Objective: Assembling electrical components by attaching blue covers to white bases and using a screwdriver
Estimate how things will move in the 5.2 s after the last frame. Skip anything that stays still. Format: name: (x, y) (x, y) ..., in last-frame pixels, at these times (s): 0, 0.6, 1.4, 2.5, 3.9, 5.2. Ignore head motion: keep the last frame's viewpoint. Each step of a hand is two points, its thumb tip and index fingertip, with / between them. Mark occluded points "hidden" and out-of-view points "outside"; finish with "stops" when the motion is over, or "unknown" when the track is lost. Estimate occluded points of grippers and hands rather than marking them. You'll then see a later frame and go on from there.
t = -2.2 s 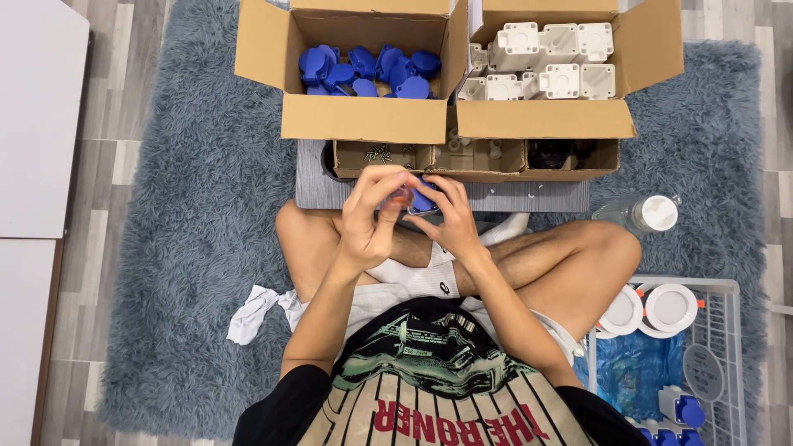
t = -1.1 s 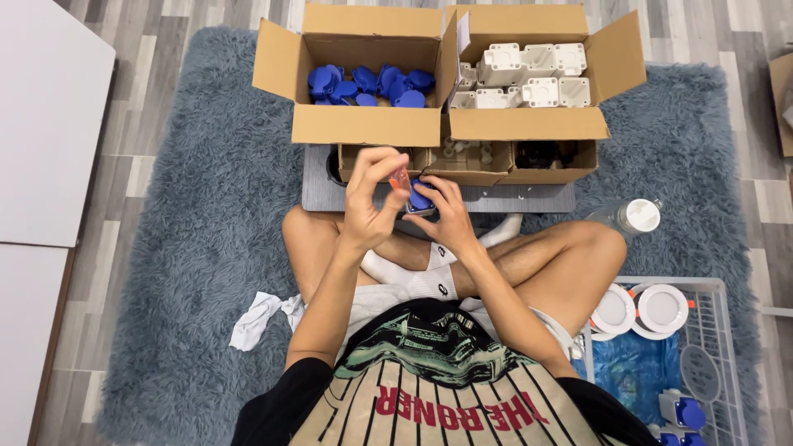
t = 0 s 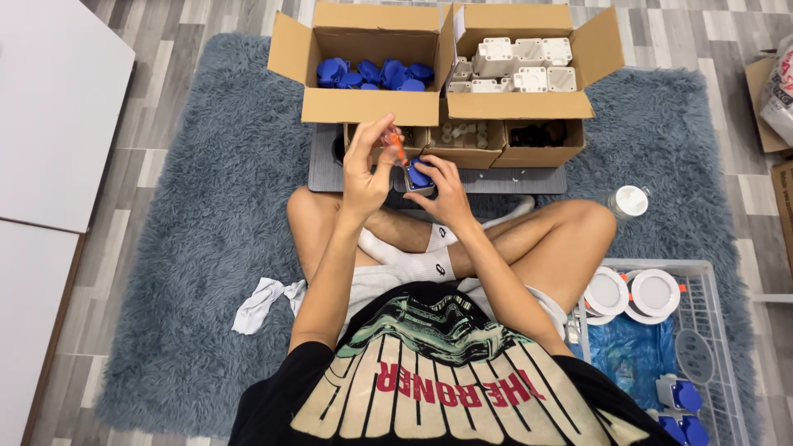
white socket base with blue cover: (419, 177) (421, 178) (419, 174) (410, 163) (413, 173) (434, 224)
orange-handled screwdriver: (396, 147) (399, 147) (457, 315) (435, 278) stops
left hand: (398, 147)/(395, 116) (418, 158)/(394, 112) (449, 325)/(466, 309) (312, 243)/(309, 249) (377, 201)/(384, 207) (417, 222)/(432, 200)
right hand: (404, 193)/(414, 162) (404, 192)/(414, 162) (404, 189)/(414, 160) (394, 180)/(404, 149) (399, 187)/(417, 152) (433, 240)/(438, 206)

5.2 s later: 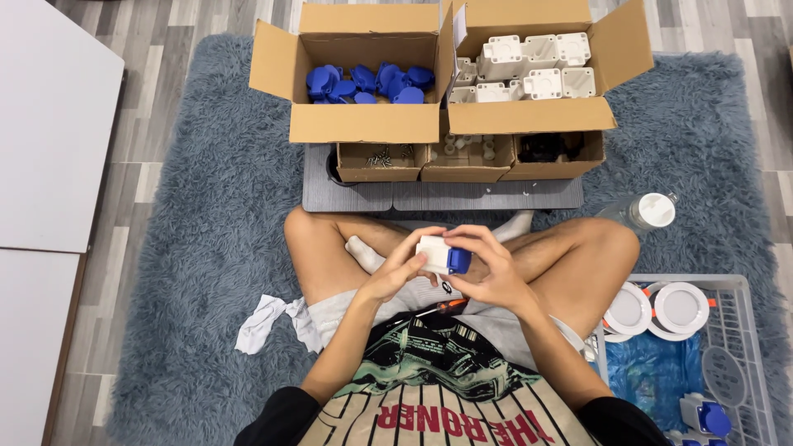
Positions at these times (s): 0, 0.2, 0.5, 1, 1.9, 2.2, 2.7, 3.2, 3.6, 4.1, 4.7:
left hand: (424, 254)/(440, 227) (432, 266)/(432, 225) (444, 285)/(437, 234) (430, 262)/(436, 231) (441, 274)/(437, 230) (434, 264)/(439, 236) (445, 288)/(445, 245) (434, 264)/(439, 240) (439, 281)/(437, 242) (432, 273)/(432, 239) (441, 293)/(438, 243)
right hand: (442, 274)/(445, 239) (441, 277)/(452, 224) (452, 255)/(450, 224) (438, 281)/(444, 239) (445, 273)/(452, 230) (444, 280)/(450, 239) (449, 266)/(450, 237) (441, 284)/(447, 246) (455, 265)/(451, 234) (444, 285)/(450, 241) (448, 272)/(448, 239)

